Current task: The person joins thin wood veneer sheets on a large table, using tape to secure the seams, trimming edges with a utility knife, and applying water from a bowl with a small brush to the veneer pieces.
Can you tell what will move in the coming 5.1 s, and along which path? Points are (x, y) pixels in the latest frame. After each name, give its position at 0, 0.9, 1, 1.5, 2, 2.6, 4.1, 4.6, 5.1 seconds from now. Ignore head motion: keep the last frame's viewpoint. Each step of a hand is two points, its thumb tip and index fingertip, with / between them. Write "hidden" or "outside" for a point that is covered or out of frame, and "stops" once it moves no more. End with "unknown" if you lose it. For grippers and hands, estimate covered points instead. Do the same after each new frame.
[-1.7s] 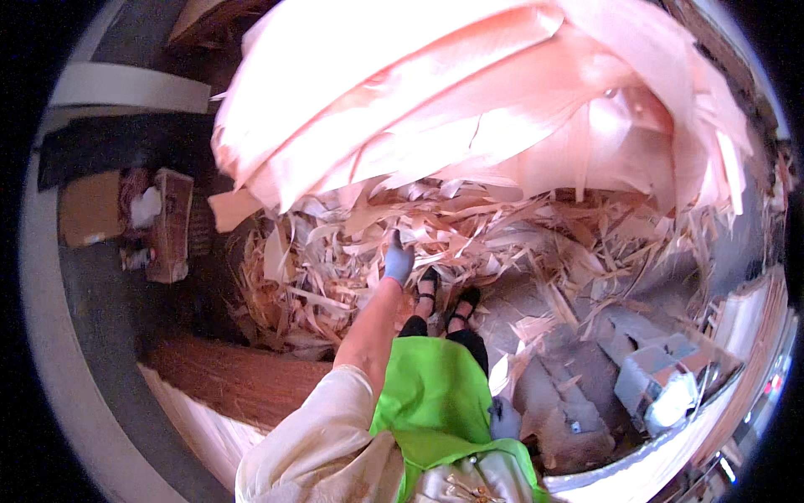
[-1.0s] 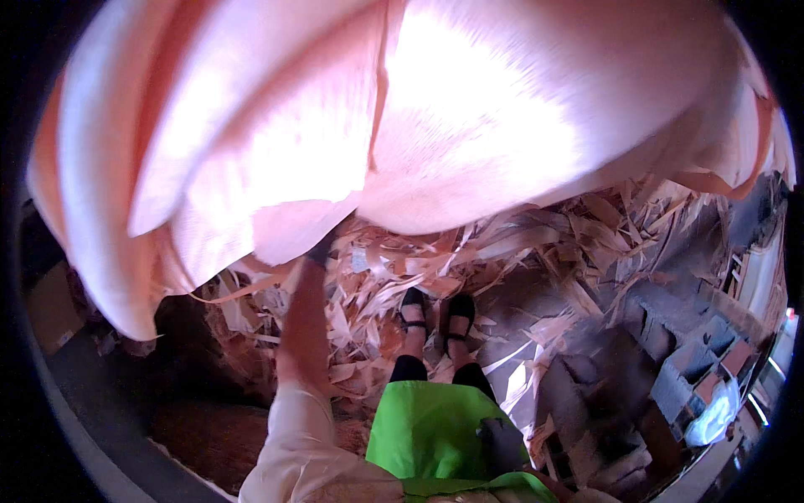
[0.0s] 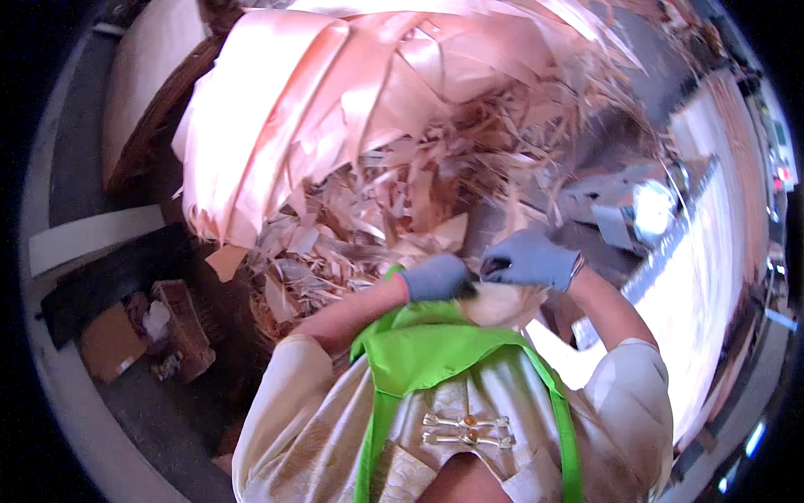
long pale veneer strip: (496, 302) (587, 326) (596, 336) (604, 390) (610, 370) (611, 360) (611, 360) (610, 349) (615, 364)
black utility knife: (492, 267) (646, 415) (641, 427) (618, 440) (628, 405) (641, 383) (617, 382) (616, 360) (616, 316)
left hand: (468, 299)/(467, 285) (501, 291)/(526, 255) (516, 305)/(543, 275) (584, 317)/(591, 315) (630, 300)/(628, 296) (604, 349)/(622, 333) (608, 322)/(619, 314) (611, 324)/(620, 312) (611, 325)/(624, 307)
right hand: (488, 281)/(491, 266) (644, 417)/(649, 414) (639, 427)/(643, 426) (616, 440)/(618, 437) (626, 406)/(625, 404) (637, 385)/(641, 382) (616, 386)/(618, 382) (612, 368)/(614, 361) (614, 327)/(611, 324)

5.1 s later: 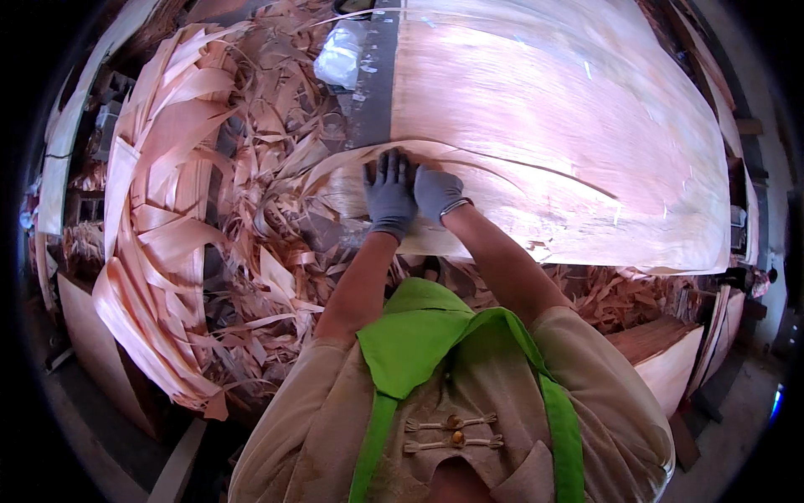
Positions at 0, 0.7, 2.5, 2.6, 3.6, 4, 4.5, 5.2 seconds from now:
long pale veneer strip: (480, 201) (460, 211) (453, 208) (452, 208) (293, 285) (248, 302) hidden hidden
black utility knife: (413, 169) (471, 195) (492, 163) (489, 161) (484, 160) (497, 149) (655, 76) hidden
left hand: (414, 182)/(404, 154) (425, 202)/(429, 174) (425, 199)/(429, 172) (424, 199)/(429, 172) (219, 345)/(218, 343) (248, 319)/(238, 312) (243, 210)/(232, 196) outside
right hand: (422, 179)/(424, 178) (485, 205)/(488, 199) (493, 181)/(500, 185) (492, 182)/(499, 185) (487, 179)/(494, 171) (503, 166)/(506, 162) (640, 66)/(631, 63) unknown

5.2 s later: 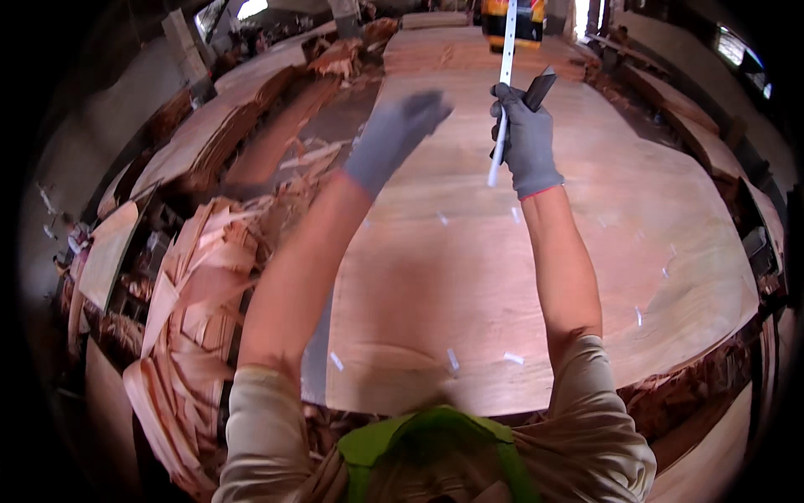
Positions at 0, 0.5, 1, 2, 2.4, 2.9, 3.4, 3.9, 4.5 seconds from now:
black utility knife: (538, 92) (506, 195) (465, 400) (449, 397) (393, 417) (383, 361) (387, 373) (386, 373) (375, 380)
white tape strip: (502, 113) (500, 256) (440, 435) (433, 387) (376, 400) (365, 355) (368, 369) (368, 372) hidden
left hand: (442, 110)/(439, 104) (482, 128)/(474, 152) (409, 365)/(414, 356) (421, 376)/(441, 372) (385, 341)/(393, 336) (352, 346)/(362, 333) (351, 350)/(363, 348) (351, 358)/(366, 364) (349, 358)/(367, 365)
right hand: (502, 91)/(495, 98) (472, 203)/(468, 210) (448, 398)/(446, 399) (429, 398)/(425, 403) (377, 412)/(375, 415) (366, 361)/(364, 364) (371, 373)/(370, 379) (367, 373)/(368, 377) (359, 375)/(357, 377)

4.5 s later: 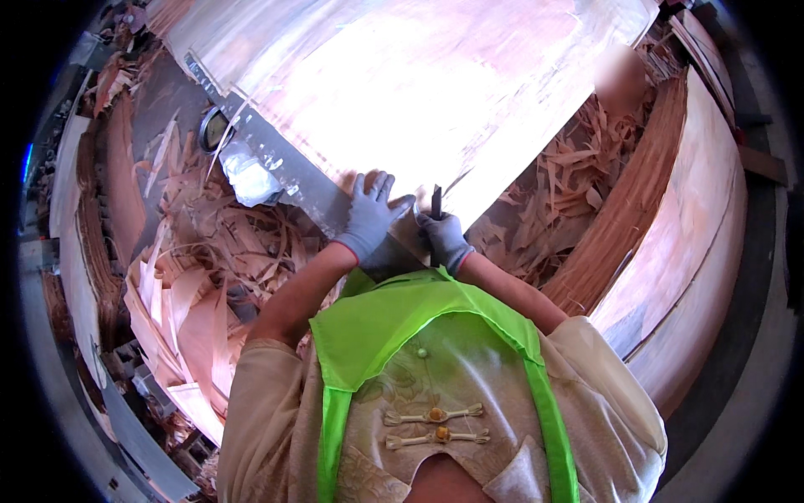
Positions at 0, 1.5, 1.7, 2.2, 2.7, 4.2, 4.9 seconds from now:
black utility knife: (436, 202) (467, 172) (459, 152) (431, 130) (467, 158) (574, 394) (607, 355)
long thin bamboo stick: (693, 277) (693, 277) (693, 277) hidden hidden (690, 347) (694, 329)
left hand: (391, 209)/(413, 197) (413, 179)/(419, 163) (375, 182)/(380, 167) (376, 183)/(382, 165) (254, 152)/(241, 139) (286, 237)/(280, 226) (259, 250)/(252, 237)
right hand: (418, 214)/(417, 219) (458, 184)/(457, 187) (444, 165)/(446, 163) (425, 147)/(434, 143) (459, 169)/(463, 176) (568, 400)/(572, 402) (598, 356)/(597, 357)

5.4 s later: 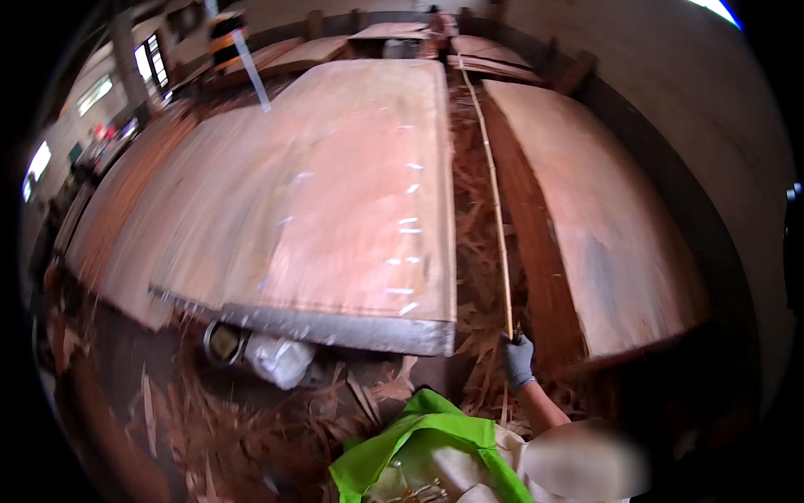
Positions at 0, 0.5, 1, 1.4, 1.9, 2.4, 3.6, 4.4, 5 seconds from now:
black utility knife: (518, 333) (401, 306) (379, 316) (366, 327) (384, 338) (366, 343) (377, 294) (482, 223) (565, 235)
long thin bamboo stick: (496, 201) (348, 193) (333, 197) (336, 208) (351, 198) (352, 273) (346, 329) (473, 177) (544, 173)
large taped veneer sheet: (345, 195) (345, 195) (349, 218) (350, 223) (359, 220) (375, 190) (393, 220) (467, 206) (504, 209)
left hand: (265, 424)/(251, 417) (237, 330)/(238, 328) (242, 293)/(247, 296) (236, 294)/(225, 294) (232, 284)/(229, 287) (395, 221)/(391, 221) (357, 342)/(363, 335) (338, 277)/(304, 260) (333, 280)/(335, 273)
right hand: (502, 334)/(506, 341) (384, 310)/(386, 319) (368, 321)/(368, 329) (355, 330)/(356, 338) (364, 337)/(366, 342) (360, 345)/(357, 344) (369, 297)/(373, 304) (467, 231)/(476, 237) (549, 240)/(551, 251)

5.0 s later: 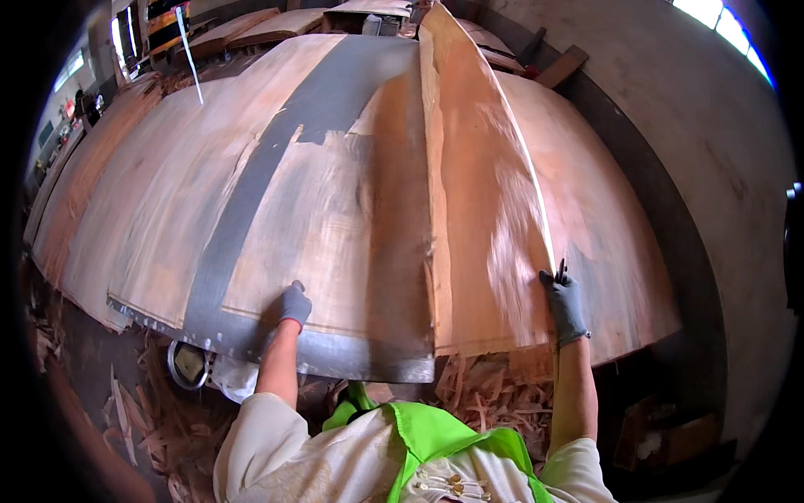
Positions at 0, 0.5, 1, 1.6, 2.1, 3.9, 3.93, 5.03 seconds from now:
black utility knife: (560, 269) (661, 310) (702, 299) (705, 290) (695, 294) (671, 312) (670, 311) (662, 321)
long thin bamboo stick: (536, 189) (655, 244) hidden hidden hidden hidden hidden hidden
large taped veneer sheet: (484, 214) (585, 268) (622, 254) (660, 259) (660, 258) (621, 253) (620, 254) (603, 280)
left hand: (303, 296)/(304, 288) (457, 363)/(468, 371) (457, 349)/(467, 335) (542, 308)/(529, 302) (574, 328)/(563, 323) (543, 353)/(533, 352) (543, 353)/(533, 351) (533, 368)/(527, 371)
right hand: (543, 274)/(543, 284) (651, 309)/(647, 316) (694, 302)/(690, 305) (700, 292)/(696, 293) (691, 295)/(688, 295) (668, 312)/(668, 312) (668, 312)/(668, 312) (660, 321)/(659, 318)

